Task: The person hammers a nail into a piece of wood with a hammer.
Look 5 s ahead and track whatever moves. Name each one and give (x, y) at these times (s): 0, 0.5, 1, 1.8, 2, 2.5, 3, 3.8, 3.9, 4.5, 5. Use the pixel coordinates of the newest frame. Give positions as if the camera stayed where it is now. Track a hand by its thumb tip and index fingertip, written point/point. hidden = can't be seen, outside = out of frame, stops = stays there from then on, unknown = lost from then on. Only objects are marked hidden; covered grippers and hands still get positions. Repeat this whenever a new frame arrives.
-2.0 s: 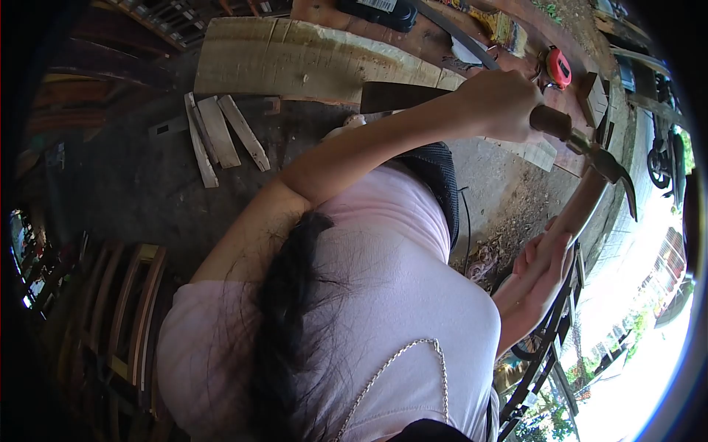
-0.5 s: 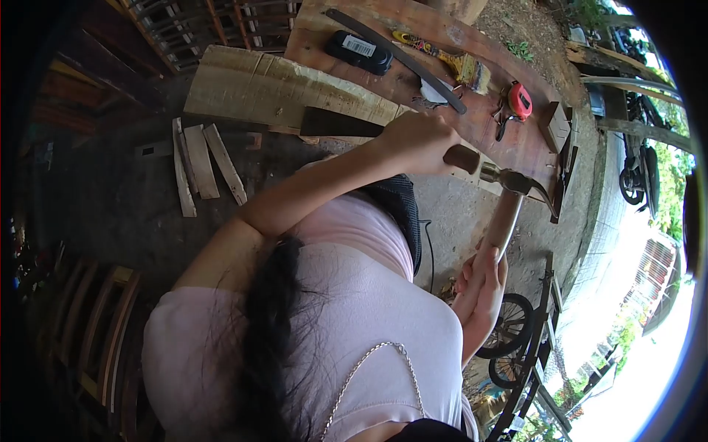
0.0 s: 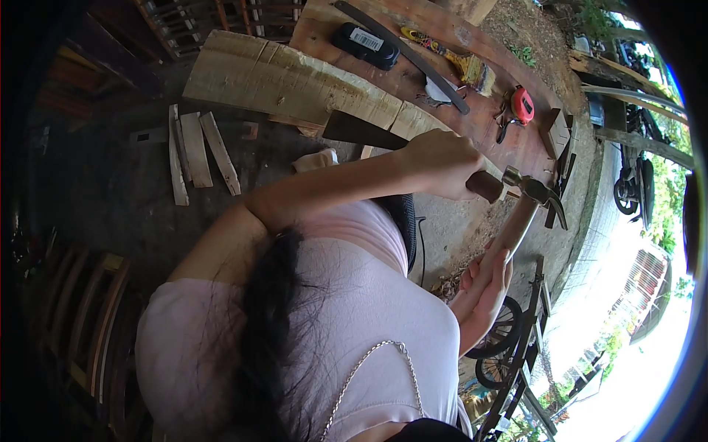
claw hammer with wooden handle: (518, 224) (520, 219) (536, 221) (566, 249) (579, 266) (547, 252) (580, 279) (541, 259) (514, 238) (513, 243) (526, 252)
wide chisel with wooden handle: (415, 148) (417, 145) (418, 139) (410, 138) (412, 138) (409, 136) (404, 138) (404, 141) (404, 142) (401, 143) (404, 149)
left hand: (473, 194)/(463, 177) (483, 186)/(472, 173) (481, 176)/(470, 165) (469, 180)/(465, 171) (471, 180)/(466, 170) (467, 178)/(459, 166) (461, 181)/(458, 173) (462, 185)/(457, 172) (459, 184)/(456, 170) (453, 182)/(449, 168) (456, 191)/(450, 179)
right hand: (509, 250)/(491, 247) (509, 247)/(493, 243) (525, 251)/(507, 245) (533, 286)/(525, 259) (556, 297)/(541, 265) (510, 293)/(511, 263) (530, 294)/(528, 272) (506, 293)/(496, 265) (488, 278)/(486, 259) (504, 270)/(487, 259) (515, 276)/(498, 260)

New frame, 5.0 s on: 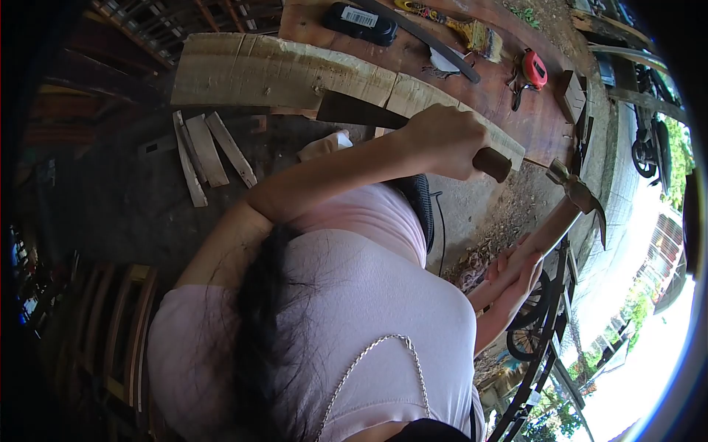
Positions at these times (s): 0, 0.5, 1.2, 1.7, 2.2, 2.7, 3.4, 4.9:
claw hammer with wooden handle: (552, 229) (577, 226) (596, 213) (580, 193) (546, 178) (560, 195) (544, 193) (535, 185)
wide chisel with wooden handle: (415, 127) (417, 116) (413, 94) (415, 100) (411, 102) (407, 102) (392, 101) (300, 82)
left hand: (475, 168)/(467, 155) (482, 160)/(474, 144) (482, 122)/(465, 112) (482, 123)/(470, 113) (475, 124)/(464, 115) (470, 126)/(465, 112) (457, 123)/(450, 111) (379, 86)/(366, 71)
right hand: (542, 256)/(524, 238) (567, 258)/(547, 233) (573, 241)/(553, 215) (567, 231)/(543, 206) (533, 210)/(511, 192) (546, 221)/(521, 206) (532, 217)/(507, 207) (525, 210)/(502, 202)

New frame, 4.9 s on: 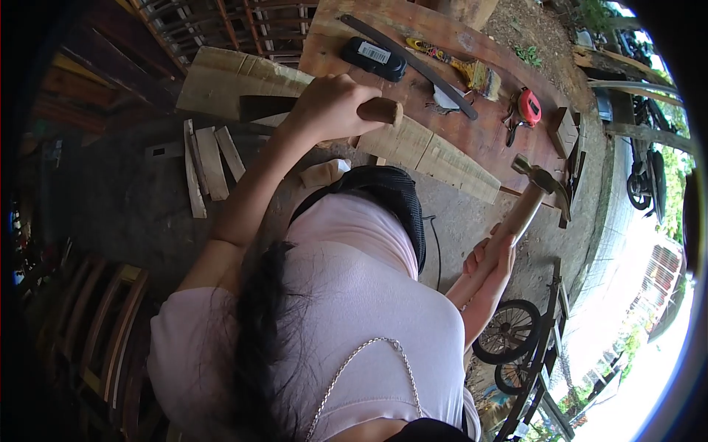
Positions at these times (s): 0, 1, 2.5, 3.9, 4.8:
claw hammer with wooden handle: (522, 213) (468, 161) (527, 183) (544, 181) (578, 221)
wide chisel with wooden handle: (317, 107) (173, 90) (269, 119) (495, 169) (468, 151)
long pale wooden plank: (354, 125) (327, 111) (418, 124) (425, 126) (425, 126)
left hand: (386, 118)/(376, 103) (186, 74)/(174, 73) (292, 106)/(271, 119) (534, 197)/(527, 186) (511, 175)/(503, 161)
right hand: (512, 236)/(491, 229) (469, 189)/(450, 193) (525, 201)/(510, 208) (540, 207)/(527, 211) (572, 244)/(555, 241)

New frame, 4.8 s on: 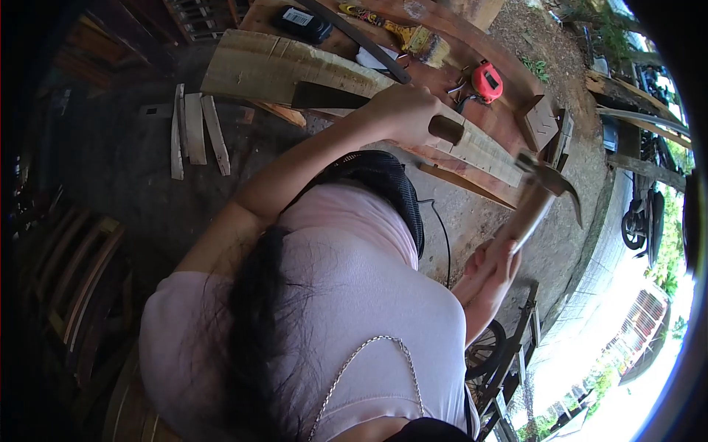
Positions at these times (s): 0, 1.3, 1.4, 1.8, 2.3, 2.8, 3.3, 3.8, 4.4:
claw hammer with wooden handle: (530, 212) (435, 120) (384, 114) (357, 99) (502, 205) (554, 295) (547, 267) (465, 185) (514, 183)
wide chisel with wooden handle: (378, 108) (278, 64) (265, 61) (244, 55) (379, 135) (405, 131) (381, 112) (345, 90) (303, 69)
left hand: (434, 140)/(427, 124) (330, 73)/(329, 61) (315, 67)/(315, 55) (289, 57)/(285, 48) (426, 190)/(421, 177) (459, 176)/(452, 161) (438, 151)/(429, 135) (401, 118)/(396, 108) (363, 79)/(356, 71)
right hand: (516, 241)/(496, 235) (411, 156)/(399, 167) (372, 152)/(371, 164) (350, 135)/(351, 144) (483, 230)/(471, 227) (541, 311)/(531, 279) (512, 276)/(500, 254) (431, 219)/(425, 217) (475, 214)/(462, 205)

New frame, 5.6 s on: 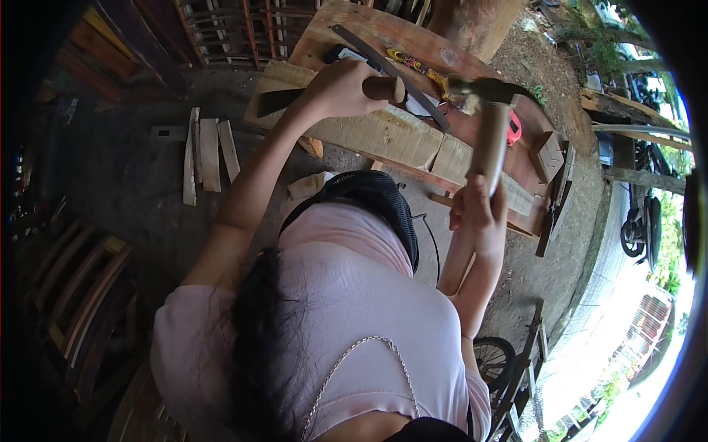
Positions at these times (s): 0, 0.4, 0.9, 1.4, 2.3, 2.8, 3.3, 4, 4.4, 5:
claw hammer with wooden handle: (490, 140) (417, 137) (498, 194) (528, 246) (562, 276) (530, 247) (544, 223) (481, 180) (472, 161) (525, 174)
wide chisel with wooden handle: (329, 93) (298, 113) (411, 157) (488, 209) (476, 194) (440, 163) (395, 131) (330, 103) (301, 91) (316, 99)
left hand: (381, 101)/(373, 91) (350, 126)/(341, 114) (458, 192)/(463, 163) (521, 260)/(534, 238) (507, 225)/(505, 211) (479, 191)/(473, 174) (437, 156)/(440, 138) (376, 117)/(370, 103) (345, 97)/(342, 84) (363, 99)/(355, 87)
right hand: (476, 172)/(467, 178) (411, 168)/(412, 174) (484, 221)/(475, 218) (510, 261)/(498, 255) (553, 296)/(541, 281) (517, 268)/(508, 266) (527, 243)/(509, 243) (458, 209)/(454, 208) (444, 186)/(444, 189) (500, 201)/(493, 170)

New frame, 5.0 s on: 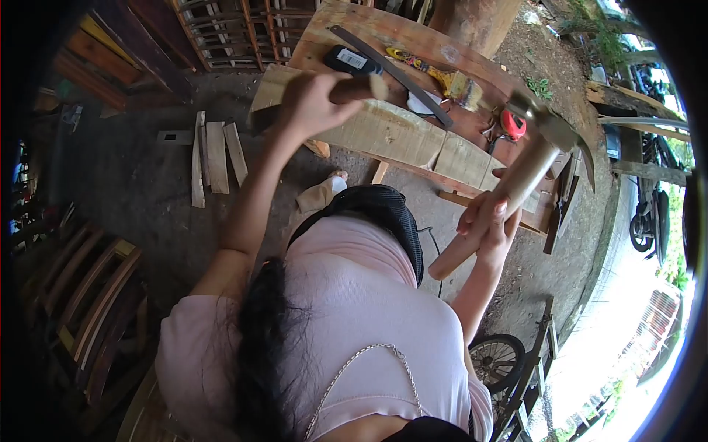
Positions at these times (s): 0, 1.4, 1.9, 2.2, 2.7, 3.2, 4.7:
claw hammer with wooden handle: (528, 171) (499, 201) (493, 178) (459, 151) (447, 109) (454, 115) (585, 194)
wide chisel with wooden handle: (315, 102) (411, 116) (368, 88) (348, 75) (309, 71) (283, 61) (482, 144)
left hand: (361, 100)/(354, 89) (451, 141)/(445, 131) (413, 106)/(405, 96) (394, 90)/(390, 77) (349, 75)/(344, 63) (321, 53)/(317, 48) (513, 175)/(506, 165)
right hand: (502, 200)/(496, 168) (476, 221)/(484, 207) (472, 199)/(478, 197) (437, 174)/(446, 172) (427, 133)/(439, 122) (434, 141)/(439, 133) (581, 208)/(565, 196)

